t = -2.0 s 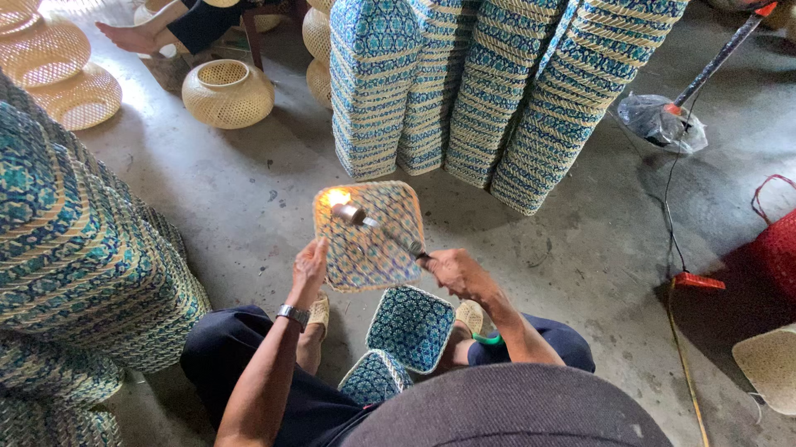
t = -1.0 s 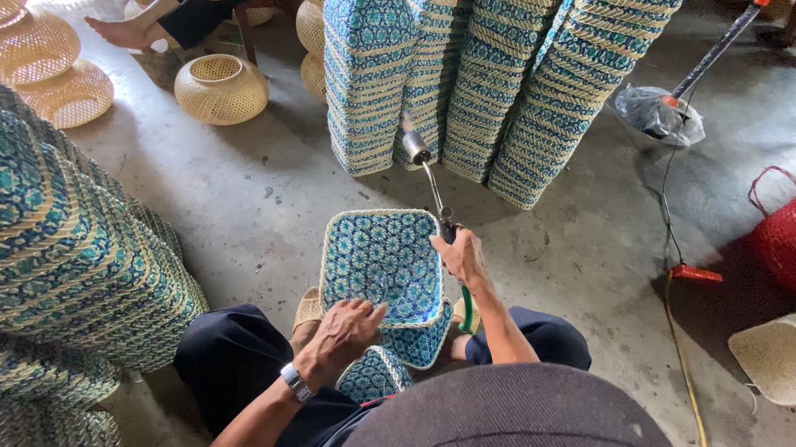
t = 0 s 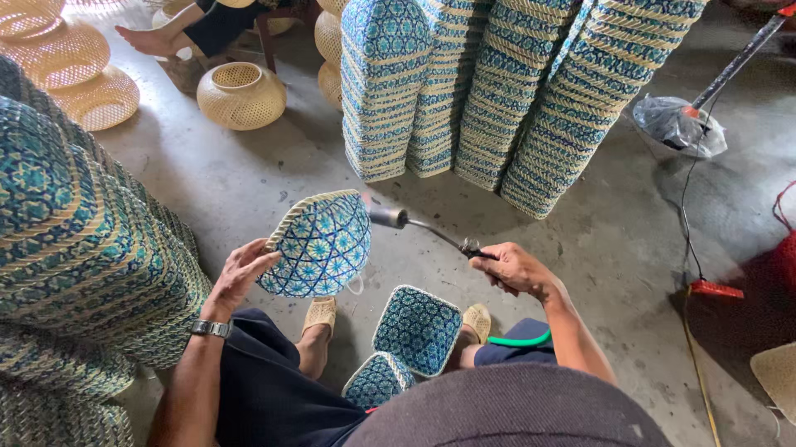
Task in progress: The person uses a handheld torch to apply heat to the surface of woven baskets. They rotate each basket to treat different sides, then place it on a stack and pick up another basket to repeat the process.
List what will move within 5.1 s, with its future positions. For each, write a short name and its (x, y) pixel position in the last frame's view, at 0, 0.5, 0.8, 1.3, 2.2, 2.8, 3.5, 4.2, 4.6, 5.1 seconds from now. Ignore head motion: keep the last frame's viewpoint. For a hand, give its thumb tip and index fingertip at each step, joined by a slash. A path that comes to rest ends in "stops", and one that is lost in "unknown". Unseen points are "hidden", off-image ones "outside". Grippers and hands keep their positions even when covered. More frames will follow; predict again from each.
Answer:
handheld gas torch: (434, 232) (438, 229) (441, 227) (432, 244) (435, 232) (429, 223) (412, 228) (399, 243) (409, 246) (419, 266)
blue patterned woven basket: (318, 245) (306, 250) (300, 234) (297, 200) (300, 215) (317, 238) (325, 244) (328, 233) (302, 219) (303, 219)
left hand: (276, 256)/(279, 244) (240, 235)/(251, 243) (230, 228)/(256, 220) (243, 231)/(272, 216) (236, 221)/(255, 231) (270, 228)/(274, 237) (291, 249)/(296, 245) (309, 243)/(316, 231) (286, 238)/(287, 230) (266, 244)/(274, 233)
right hand: (471, 261)/(487, 276) (485, 263)/(500, 279) (486, 262)/(502, 279) (475, 278)/(491, 294) (475, 265)/(490, 283) (467, 252)/(479, 267) (451, 254)/(462, 265) (438, 267)/(448, 276) (446, 279)/(452, 287) (453, 287)/(460, 297)

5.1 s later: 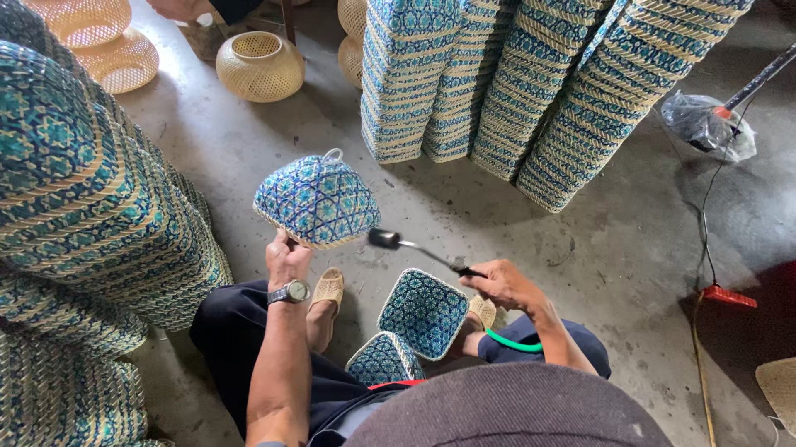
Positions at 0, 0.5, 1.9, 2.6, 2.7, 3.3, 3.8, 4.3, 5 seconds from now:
handheld gas torch: (433, 256) (458, 223) (419, 231) (444, 186) (433, 183) (407, 189) (403, 193) (406, 191) (399, 201)
blue patterned woven basket: (317, 201) (330, 198) (318, 182) (27, 349) outside outside outside outside outside
left hand: (279, 224)/(288, 213) (271, 203)/(283, 198) (279, 195)/(288, 194) outside outside outside outside outside outside
right hand: (467, 279)/(472, 290) (498, 258)/(507, 276) (467, 261)/(477, 271) (471, 225)/(469, 231) (460, 222)/(460, 231) (439, 226)/(449, 239) (436, 229)/(451, 245) (439, 228)/(453, 241) (433, 236)/(446, 249)

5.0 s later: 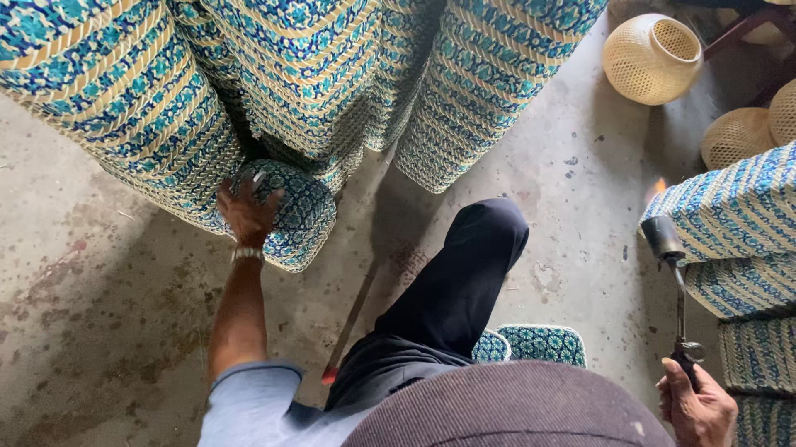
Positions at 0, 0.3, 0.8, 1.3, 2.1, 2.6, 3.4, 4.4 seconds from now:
handheld gas torch: (680, 304) (680, 303) (674, 301) (689, 317) (684, 335) (675, 346) (680, 346) (656, 318)
blue patterned woven basket: (490, 346) (490, 346) (490, 346) (490, 346) (490, 346) (477, 351) (585, 264) (592, 259)
left hand: (283, 192)/(246, 171) (254, 171)/(248, 173) (304, 212)/(273, 184) (301, 205)/(262, 173) (512, 349)/(538, 358) (491, 342)/(493, 342) (549, 228)/(568, 208) (550, 228)/(566, 204)
right hand: (670, 362)/(662, 383) (669, 360)/(662, 378) (664, 358)/(656, 376) (671, 371)/(666, 390) (661, 377)/(653, 379) (651, 393)/(653, 391) (667, 402)/(657, 404) (643, 368)/(646, 367)

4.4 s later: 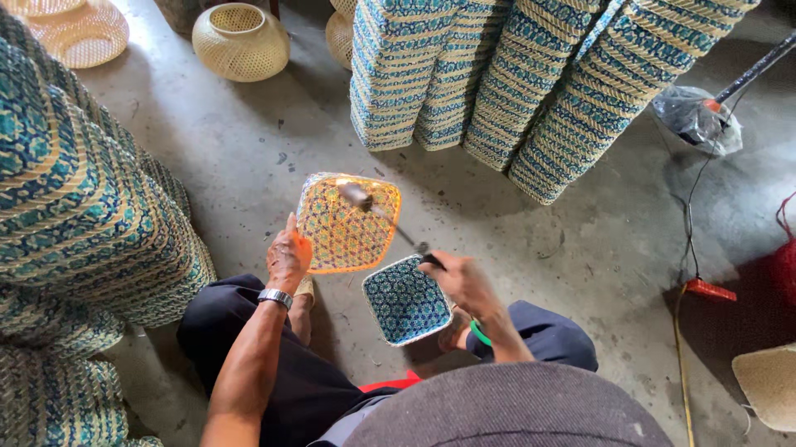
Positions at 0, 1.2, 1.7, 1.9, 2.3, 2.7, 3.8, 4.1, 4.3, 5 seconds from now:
handheld gas torch: (398, 231) (429, 212) (426, 232) (423, 234) (415, 232) (394, 230) (365, 240) (374, 247) (415, 221) (465, 179)
blue patterned woven basket: (348, 223) (331, 201) (319, 188) (312, 182) (305, 180) (318, 190) (351, 207) (346, 208) (336, 204) (402, 226)
left hand: (301, 238)/(290, 212) (288, 230)/(286, 211) (287, 228)/(288, 213) (289, 224)/(290, 210) (291, 223)/(283, 210) (313, 243)/(297, 225) (333, 254)/(327, 235) (330, 254)/(324, 235) (333, 255)/(323, 239) (341, 270)/(327, 258)
right hand: (425, 269)/(430, 262) (452, 254)/(456, 255) (450, 272)/(455, 271) (448, 275)/(451, 271) (437, 273)/(439, 271) (418, 269)/(421, 266) (388, 275)/(392, 270) (406, 280)/(407, 274) (425, 273)/(434, 272) (453, 237)/(464, 238)

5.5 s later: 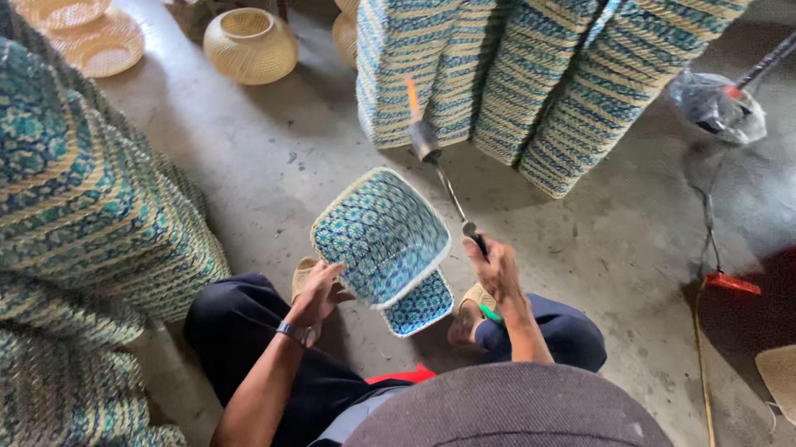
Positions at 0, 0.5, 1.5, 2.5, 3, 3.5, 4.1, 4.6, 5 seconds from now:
handheld gas torch: (449, 190) (378, 251) (378, 245) (393, 227) (452, 199) (442, 200) (432, 238) (435, 232) (449, 227)
blue patterned woven basket: (379, 237) (351, 221) (306, 214) (348, 229) (373, 244) (388, 256) (321, 239) (310, 233) (306, 210)
left hand: (344, 262)/(347, 251) (335, 258)/(325, 247) (306, 260)/(290, 251) (322, 258)/(322, 255) (324, 253)/(326, 267) (384, 318)/(384, 287) (293, 248)/(288, 234) (257, 226)/(262, 229) (237, 208)/(260, 212)
right hand: (463, 244)/(470, 250) (410, 283)/(407, 280) (412, 284)/(412, 282) (414, 264)/(417, 263) (443, 251)/(465, 262) (437, 251)/(449, 254) (472, 272)/(482, 287) (480, 268)/(489, 287) (488, 263)/(490, 281)

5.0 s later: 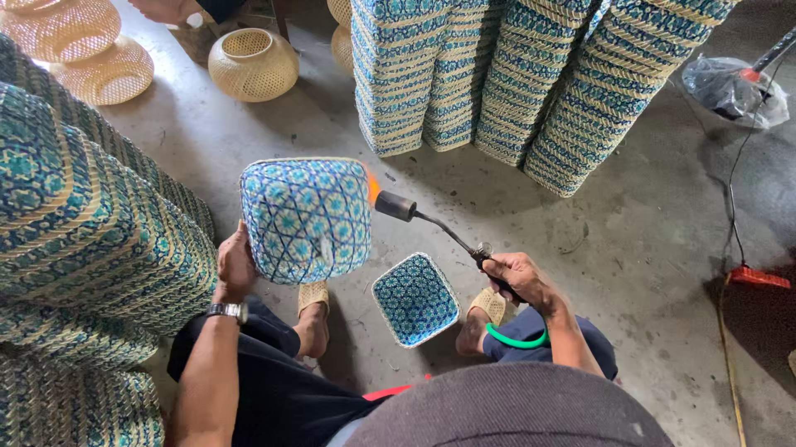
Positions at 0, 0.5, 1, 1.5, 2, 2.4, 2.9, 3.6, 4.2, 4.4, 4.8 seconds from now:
handheld gas torch: (445, 228) (427, 245) (438, 230) (439, 228) (407, 245) (409, 237) (400, 252) (407, 235) (444, 227) (415, 237) (430, 208)
blue patterned woven basket: (306, 220) (297, 195) (305, 205) (313, 235) (318, 231) (334, 231) (304, 220) (301, 217) stops
left hand: (238, 221)/(262, 224) (254, 222)/(274, 214) (247, 213)/(260, 221) (272, 228)/(270, 233) (282, 242)/(291, 240) (308, 249)/(317, 240) (293, 236)/(297, 230) (266, 235)/(271, 223) (251, 224)/(257, 213) (256, 221)/(261, 211) (256, 220)/(256, 208)
right hand: (486, 263)/(489, 281) (474, 275)/(487, 294) (482, 265)/(489, 285) (471, 254)/(485, 272) (457, 272)/(468, 288) (446, 268)/(455, 280) (446, 282)/(443, 283) (449, 271)/(457, 285) (480, 251)/(495, 271) (464, 260)/(484, 279) (472, 238)/(489, 256)

